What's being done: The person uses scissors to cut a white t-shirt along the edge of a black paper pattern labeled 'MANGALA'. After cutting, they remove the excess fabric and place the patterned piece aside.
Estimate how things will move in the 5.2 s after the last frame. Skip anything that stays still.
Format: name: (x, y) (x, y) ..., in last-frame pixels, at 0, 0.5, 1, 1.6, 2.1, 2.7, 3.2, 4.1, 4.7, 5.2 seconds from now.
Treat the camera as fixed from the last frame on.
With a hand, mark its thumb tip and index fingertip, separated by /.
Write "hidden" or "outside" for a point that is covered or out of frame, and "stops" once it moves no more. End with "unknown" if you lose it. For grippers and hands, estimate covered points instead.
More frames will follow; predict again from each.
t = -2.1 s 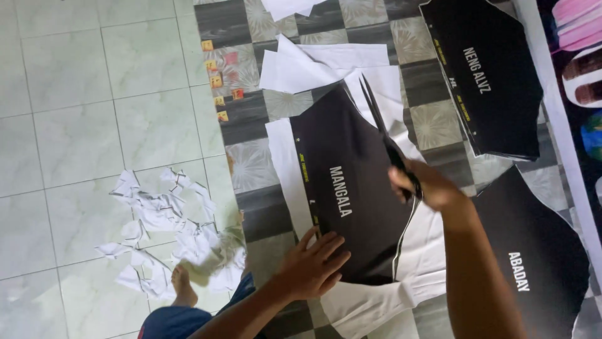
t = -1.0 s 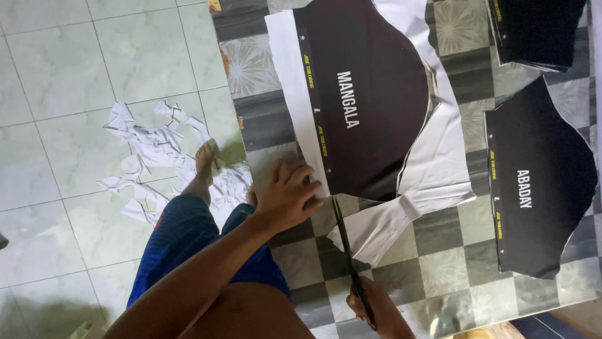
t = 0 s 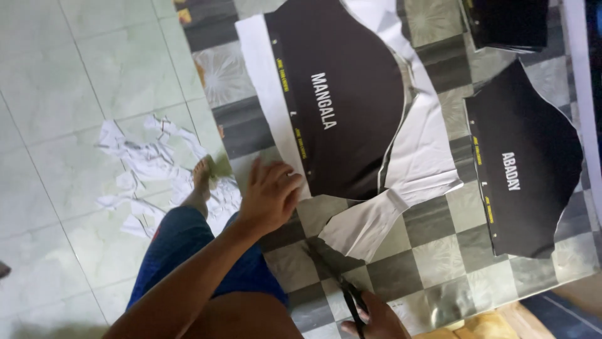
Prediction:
black tailor's scissors: (344, 287) (401, 304) stops
black MANGALA sleeve piece: (337, 99) (337, 99) (325, 102) (318, 113) (319, 113) (321, 112) stops
bent white fabric scrap: (359, 229) (426, 236) (433, 241) stops
left hand: (298, 186)/(298, 183) (272, 134)/(274, 109) (310, 24)/(319, 14) (368, 53)/(372, 51) (383, 65)/(379, 63) (387, 60)/(381, 57) (386, 57)/(388, 53) outside outside outside
right hand: (343, 324)/(353, 303) (365, 324)/(402, 317) (367, 225)/(372, 226) (362, 209)/(368, 216) (361, 211)/(366, 215) (365, 210)/(367, 214) (369, 211)/(372, 216) (363, 204)/(369, 206) stops

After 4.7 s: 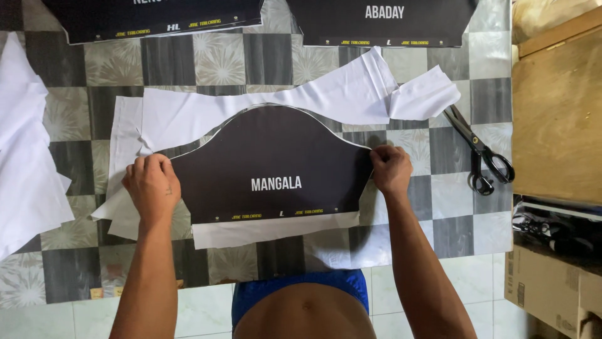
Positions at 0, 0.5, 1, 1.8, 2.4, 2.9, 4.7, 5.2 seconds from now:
black tailor's scissors: (477, 146) (477, 146) (477, 146) (477, 146) (477, 146) (477, 146) hidden (466, 170)
left hand: (164, 163)/(165, 167) (173, 164)/(170, 162) (170, 163)/(168, 163) (172, 164)/(171, 164) (174, 166)/(170, 165) (173, 163)/(170, 162) (244, 236)/(226, 239) (355, 227)/(339, 230)

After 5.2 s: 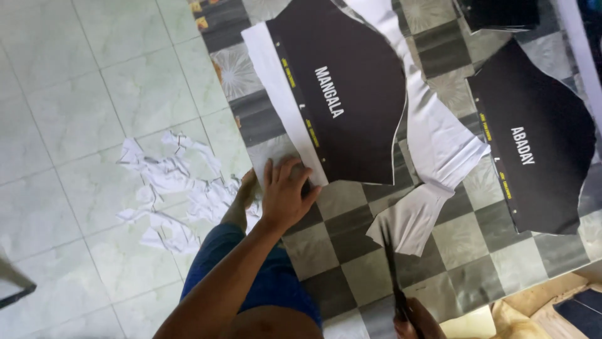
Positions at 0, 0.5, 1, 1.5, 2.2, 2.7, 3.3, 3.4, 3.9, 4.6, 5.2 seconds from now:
black tailor's scissors: (398, 292) (357, 241) (352, 241) (348, 231) (343, 217) (335, 202) (329, 184) (328, 181) (316, 158) (309, 138) (304, 123)
right hand: (410, 297)/(406, 310) (364, 265)/(361, 255) (354, 255)/(352, 255) (350, 253)/(354, 254) (341, 237)/(358, 239) (335, 218)/(346, 230) (328, 199)/(337, 205) (329, 195)/(338, 203) (314, 171)/(330, 192) (311, 152)/(326, 170) (301, 135)/(317, 145)

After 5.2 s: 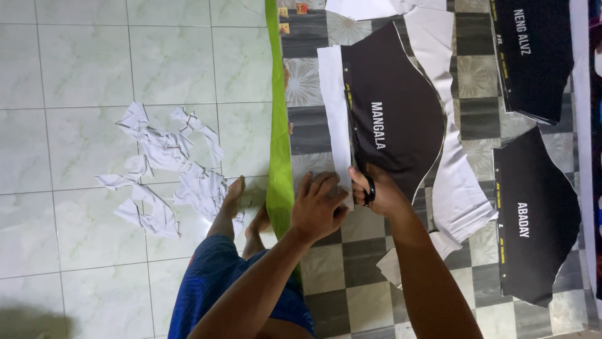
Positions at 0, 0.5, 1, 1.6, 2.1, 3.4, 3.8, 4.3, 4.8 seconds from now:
black tailor's scissors: (357, 155) (357, 139) (358, 122) (357, 112) (357, 100) (389, 315) (417, 326) outside outside
large curved white fabric offcut: (451, 124) (451, 124) (451, 124) (451, 124) (451, 124) (412, 223) (429, 229) hidden hidden
narrow white fabric strip: (338, 129) (338, 129) (338, 129) (338, 129) (338, 129) (332, 147) (326, 145) hidden hidden
left hand: (345, 209)/(345, 194) (345, 210)/(345, 196) (345, 208)/(346, 196) (346, 208)/(346, 197) (345, 208)/(346, 195) (322, 108)/(339, 80) (251, 112)/(262, 100) (357, 66)/(372, 54) (302, 19)/(300, 15)
right hand: (349, 165)/(357, 177) (346, 147)/(355, 161) (349, 129)/(355, 146) (346, 118)/(356, 134) (345, 104)/(355, 118) (377, 312)/(363, 314) (399, 315)/(392, 336) unknown

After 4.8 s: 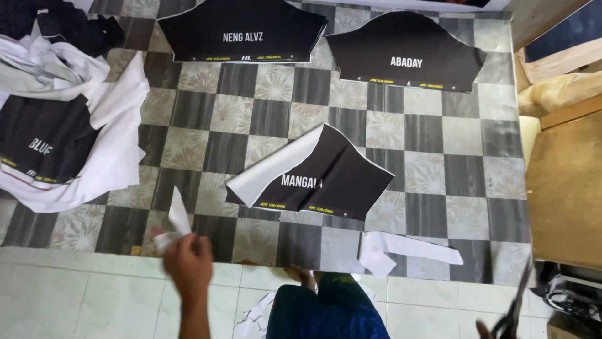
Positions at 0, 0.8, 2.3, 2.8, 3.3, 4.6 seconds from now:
black tailor's scissors: (513, 311) (454, 218) stops
black MANGALA sleeve piece: (315, 179) (311, 167) (309, 182) (311, 208) (352, 203) (402, 56)
left hand: (202, 236)/(197, 235) (244, 172)/(244, 164) unknown
right hand: (488, 311)/(504, 326) (403, 237)/(406, 229) (372, 226)/(372, 228) (370, 260)/(373, 263) (471, 215)/(469, 224) (467, 81)/(475, 81)

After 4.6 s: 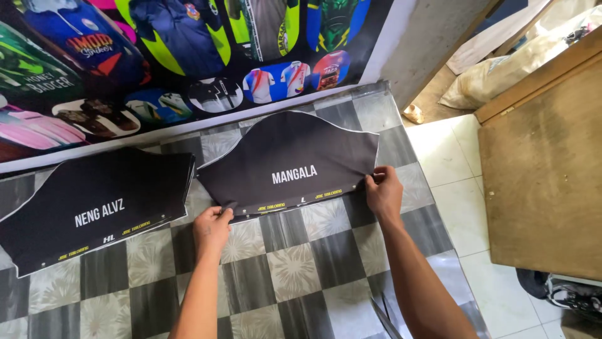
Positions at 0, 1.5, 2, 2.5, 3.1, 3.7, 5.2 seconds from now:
left hand: (232, 211)/(228, 210) outside outside outside outside outside outside

